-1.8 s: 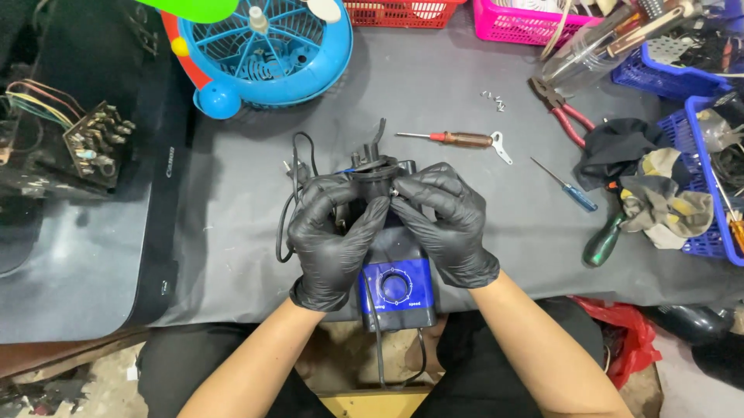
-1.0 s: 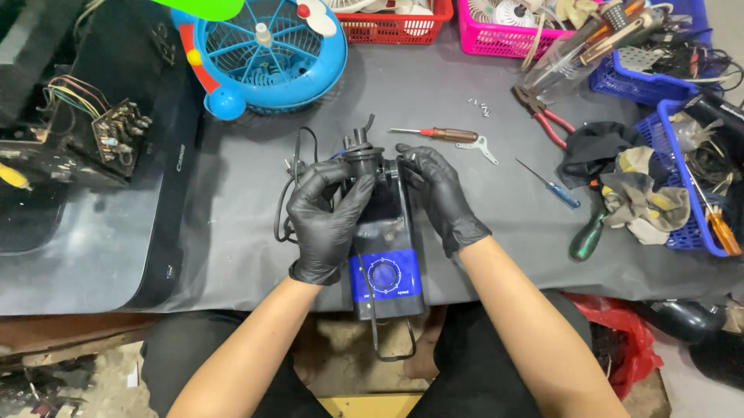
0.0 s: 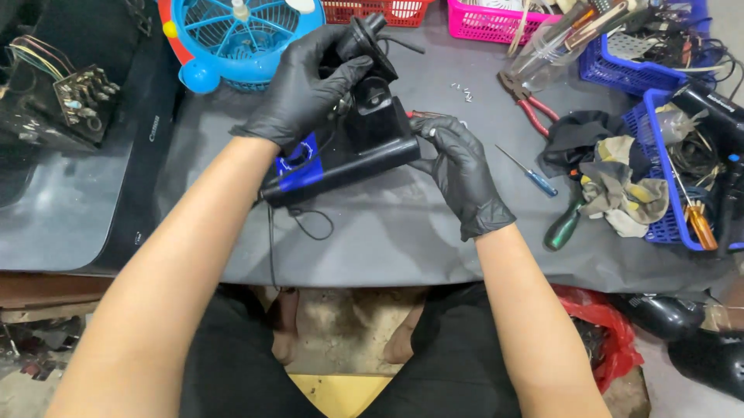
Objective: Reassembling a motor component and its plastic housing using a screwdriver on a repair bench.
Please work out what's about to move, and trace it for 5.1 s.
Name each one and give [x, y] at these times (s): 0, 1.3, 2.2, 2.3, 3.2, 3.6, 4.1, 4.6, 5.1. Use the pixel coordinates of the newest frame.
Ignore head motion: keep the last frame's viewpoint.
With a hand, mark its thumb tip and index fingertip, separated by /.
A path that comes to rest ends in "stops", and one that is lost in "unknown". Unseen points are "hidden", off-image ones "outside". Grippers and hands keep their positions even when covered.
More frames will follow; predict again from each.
black and blue fan base with speed dial and cord: [346, 139] [305, 148] [308, 150] [309, 149] [305, 156] [305, 156] [306, 156] [302, 156] [290, 165]
small silver screw: [432, 132] [380, 173] [376, 182] [375, 181] [372, 179] [371, 177] [373, 179] [374, 180] [363, 173]
left hand: [367, 61]/[368, 40] [353, 181]/[350, 147] [356, 191]/[355, 160] [355, 193]/[356, 160] [353, 190]/[353, 158] [354, 189]/[353, 156] [352, 189]/[357, 155] [352, 189]/[355, 155] [345, 191]/[347, 152]
right hand: [432, 135]/[423, 131] [382, 181]/[383, 167] [378, 189]/[379, 179] [377, 186]/[379, 180] [379, 184]/[381, 171] [380, 182]/[383, 170] [378, 182]/[382, 171] [383, 182]/[383, 168] [431, 135]/[424, 102]

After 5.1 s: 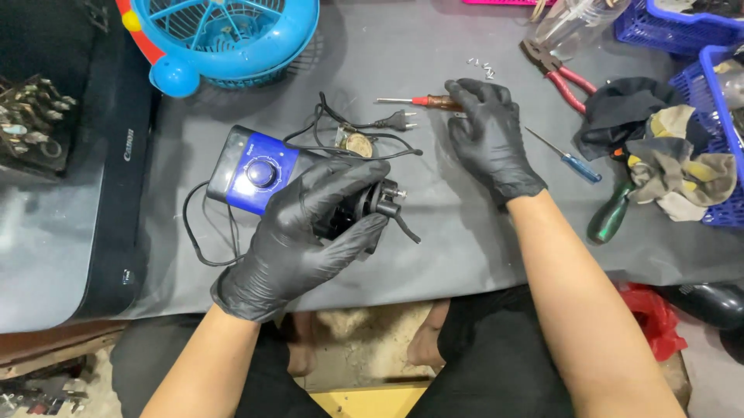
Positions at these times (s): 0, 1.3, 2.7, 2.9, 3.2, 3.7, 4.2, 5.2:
black and blue fan base with speed dial and cord: [305, 192] [299, 189] [292, 194] [292, 194] [291, 196] [287, 197] [280, 211] [281, 215]
screwdriver with brown handle and red collar: [431, 101] [507, 178] [494, 215] [501, 204] [504, 182] [499, 171] [471, 145] [474, 138]
small silver screw: [401, 194] [390, 177] [387, 178] [389, 179] [389, 177] [385, 168] [371, 155] [378, 163]
left hand: [378, 218]/[378, 169] [370, 199]/[369, 159] [368, 204]/[369, 161] [369, 204]/[375, 167] [369, 203]/[374, 167] [366, 192]/[369, 157] [359, 184]/[360, 158] [363, 193]/[366, 164]
right hand: [458, 125]/[447, 86] [543, 182]/[551, 159] [569, 206]/[553, 214] [550, 211]/[559, 204] [547, 194]/[584, 172] [587, 175]/[586, 151] [547, 142]/[536, 118] [561, 120]/[547, 93]

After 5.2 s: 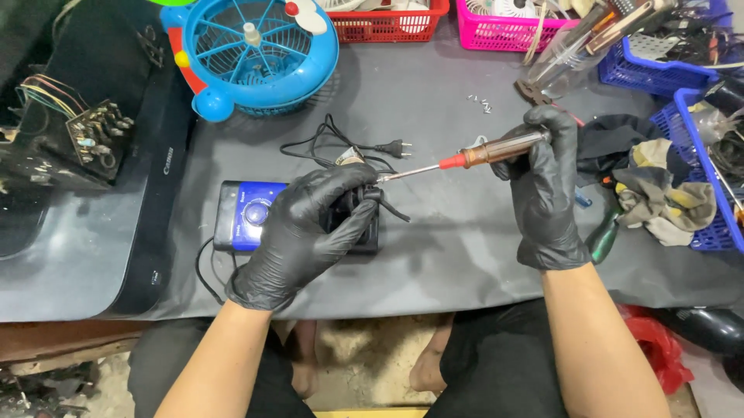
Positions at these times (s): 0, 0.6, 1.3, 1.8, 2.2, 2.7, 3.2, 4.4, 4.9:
black and blue fan base with speed dial and cord: [300, 216] [276, 227] [286, 232] [287, 231] [288, 227] [287, 209] stops
screwdriver with brown handle and red collar: [465, 159] [455, 138] [454, 151] [455, 147] [454, 149] [446, 122] [445, 119] [454, 115] [453, 116]
small silver screw: [382, 179] [382, 179] [377, 178] [378, 176] [375, 179] [369, 134] [372, 134] [382, 135] [382, 136]
left hand: [369, 200]/[373, 176] [364, 208]/[368, 180] [372, 209]/[376, 179] [369, 214]/[368, 164] [374, 244]/[362, 173] [369, 194]/[348, 131] [365, 176]/[336, 131] [372, 183]/[345, 136] [369, 182]/[342, 132]
right hand: [537, 145]/[526, 123] [503, 93]/[505, 85] [519, 114]/[506, 116] [530, 125]/[510, 97] [535, 124]/[514, 102] [524, 117]/[508, 85] [523, 105]/[512, 79] [524, 84]/[514, 94] [528, 97]/[512, 68]

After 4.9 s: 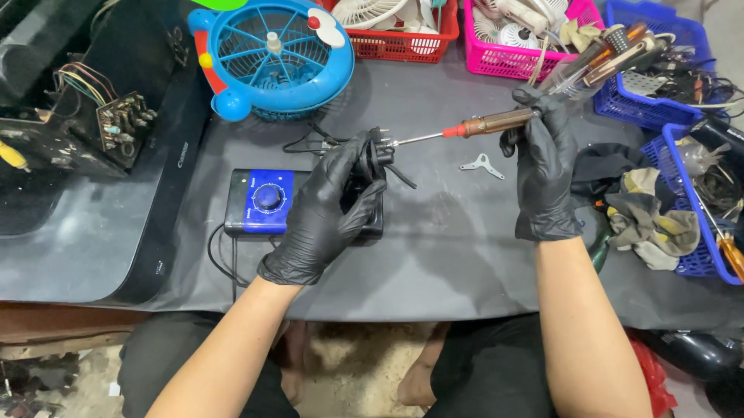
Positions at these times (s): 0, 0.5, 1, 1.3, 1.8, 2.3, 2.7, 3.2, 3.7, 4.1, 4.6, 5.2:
screwdriver with brown handle and red collar: [463, 130] [464, 131] [463, 138] [461, 135] [465, 134] [462, 138] [462, 137] [467, 141] [469, 145] [470, 147] [469, 149] [469, 157]
small silver screw: [394, 144] [392, 147] [394, 151] [391, 148] [391, 150] [389, 153] stops
left hand: [383, 185]/[361, 136] [385, 186]/[365, 141] [387, 191]/[367, 140] [388, 188]/[366, 138] [389, 190]/[368, 144] [386, 194]/[382, 144] [384, 196]/[384, 152] [382, 195]/[388, 148] [378, 194]/[380, 152] [379, 197]/[379, 141] stops
right hand: [534, 117]/[520, 90] [526, 110]/[514, 105] [528, 112]/[520, 104] [527, 122]/[510, 95] [528, 111]/[515, 117] [529, 118]/[512, 105] [526, 118]/[512, 104] [535, 112]/[523, 124] [533, 125]/[530, 109] [536, 122]/[531, 129] [528, 126]/[510, 136] [519, 127]/[508, 157]

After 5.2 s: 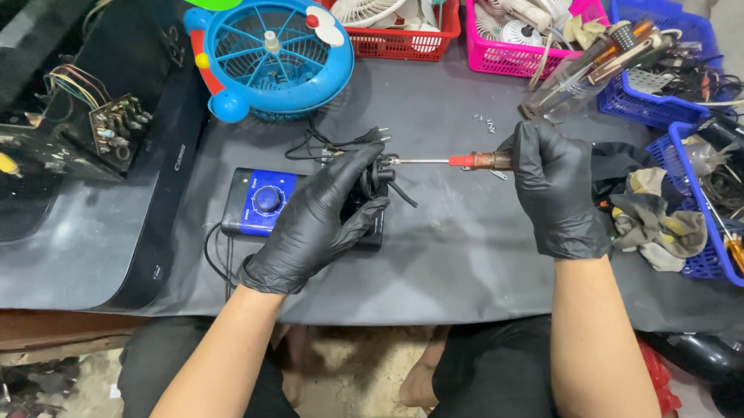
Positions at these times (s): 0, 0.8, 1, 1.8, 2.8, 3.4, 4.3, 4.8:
left hand: [380, 203]/[381, 145] [380, 207]/[382, 146] [381, 204]/[381, 144] [380, 206]/[382, 146] [379, 207]/[385, 146] [379, 204]/[390, 161] [388, 201]/[394, 157] [387, 201]/[396, 155]
right hand: [525, 129]/[514, 160] [527, 136]/[532, 139] [535, 142]/[527, 138] [537, 134]/[524, 138] [544, 143]/[534, 160] [534, 142]/[532, 150] [532, 134]/[510, 145] [537, 138]/[525, 140]

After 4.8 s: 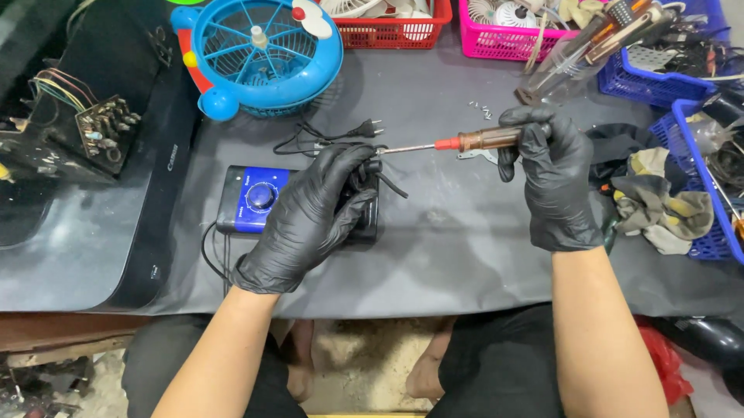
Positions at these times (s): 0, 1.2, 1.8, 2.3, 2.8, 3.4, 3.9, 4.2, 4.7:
left hand: [369, 192]/[375, 144] [359, 198]/[366, 149] [356, 206]/[369, 152] stops
right hand: [522, 120]/[511, 122] [529, 127]/[513, 109] [529, 107]/[511, 118] [530, 114]/[523, 149] [520, 131]/[521, 109] [524, 135]/[516, 119] [523, 122]/[521, 127] [522, 138]/[515, 134] [526, 134]/[515, 151]

